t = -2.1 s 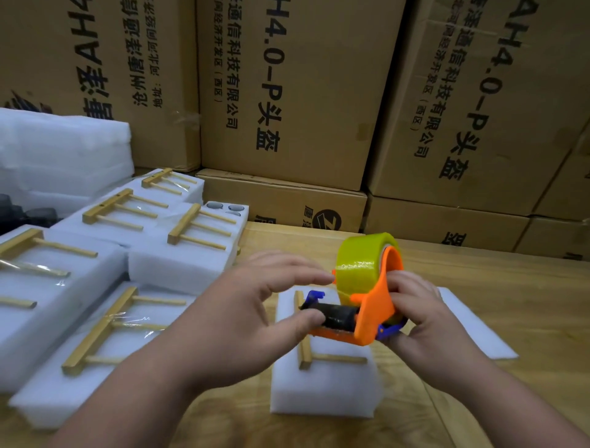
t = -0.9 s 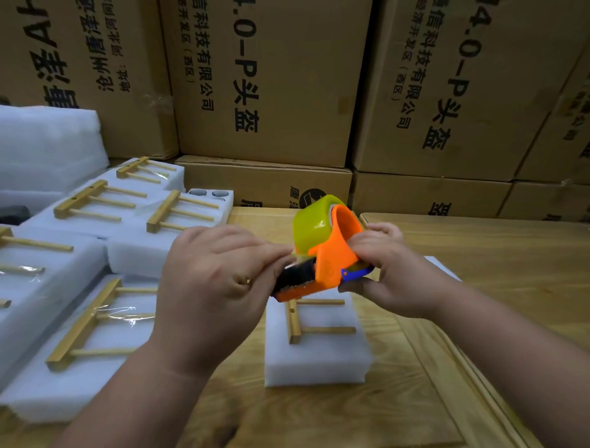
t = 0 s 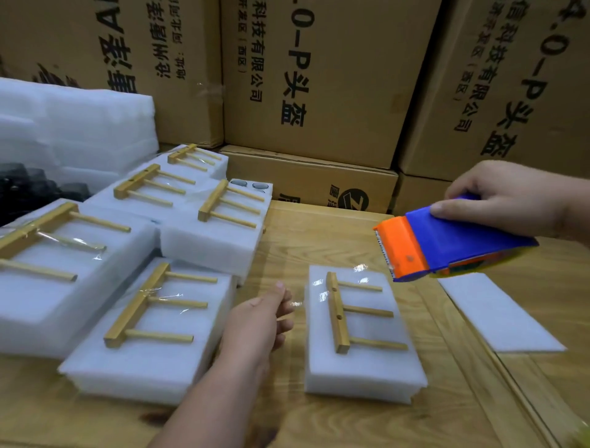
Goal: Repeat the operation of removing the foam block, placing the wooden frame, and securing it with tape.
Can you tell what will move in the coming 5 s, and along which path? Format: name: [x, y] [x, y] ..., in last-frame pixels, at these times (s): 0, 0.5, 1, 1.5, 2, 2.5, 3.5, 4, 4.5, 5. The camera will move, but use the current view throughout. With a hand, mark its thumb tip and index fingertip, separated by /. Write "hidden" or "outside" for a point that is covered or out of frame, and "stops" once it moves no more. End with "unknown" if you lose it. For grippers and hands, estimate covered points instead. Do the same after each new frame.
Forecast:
orange and blue tape dispenser: [452, 242] [399, 223] [404, 234] [429, 260] [432, 291] [428, 302] [485, 311] [476, 328] [469, 342] [474, 354]
left hand: [282, 279]/[292, 298] [289, 300]/[296, 314] [302, 312]/[303, 339] [310, 279]/[293, 265] [399, 314]/[365, 256] [397, 324]/[364, 269] stops
right hand: [424, 196]/[436, 224] [372, 183]/[397, 202] [372, 198]/[396, 213] [397, 228]/[422, 241] [408, 259]/[432, 277] [423, 295]/[408, 270] [510, 341]/[465, 272] [496, 337]/[438, 292] [472, 347]/[417, 304] [471, 359]/[421, 312]

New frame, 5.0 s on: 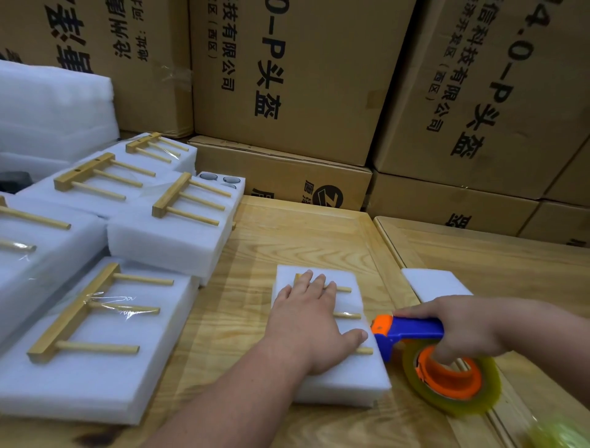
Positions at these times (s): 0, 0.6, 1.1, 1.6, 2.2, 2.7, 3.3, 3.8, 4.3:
orange and blue tape dispenser: [435, 356] [483, 359] [422, 312] [435, 324] stops
white foam block with wooden frame: [329, 335] [329, 335] [329, 335] [329, 335] [329, 335] [329, 335] [326, 333] [233, 329] [71, 321]
left hand: [362, 326]/[333, 274] [361, 327]/[331, 275] [361, 326]/[331, 274] [360, 324]/[332, 274] [360, 325]/[333, 275] [329, 291]/[305, 250] [297, 331]/[290, 320] unknown
right hand: [432, 360]/[387, 312] [478, 364]/[446, 309] [415, 344]/[431, 293] [392, 317]/[390, 306] [357, 315]/[351, 321] [364, 308]/[359, 310] [358, 312]/[353, 311] unknown

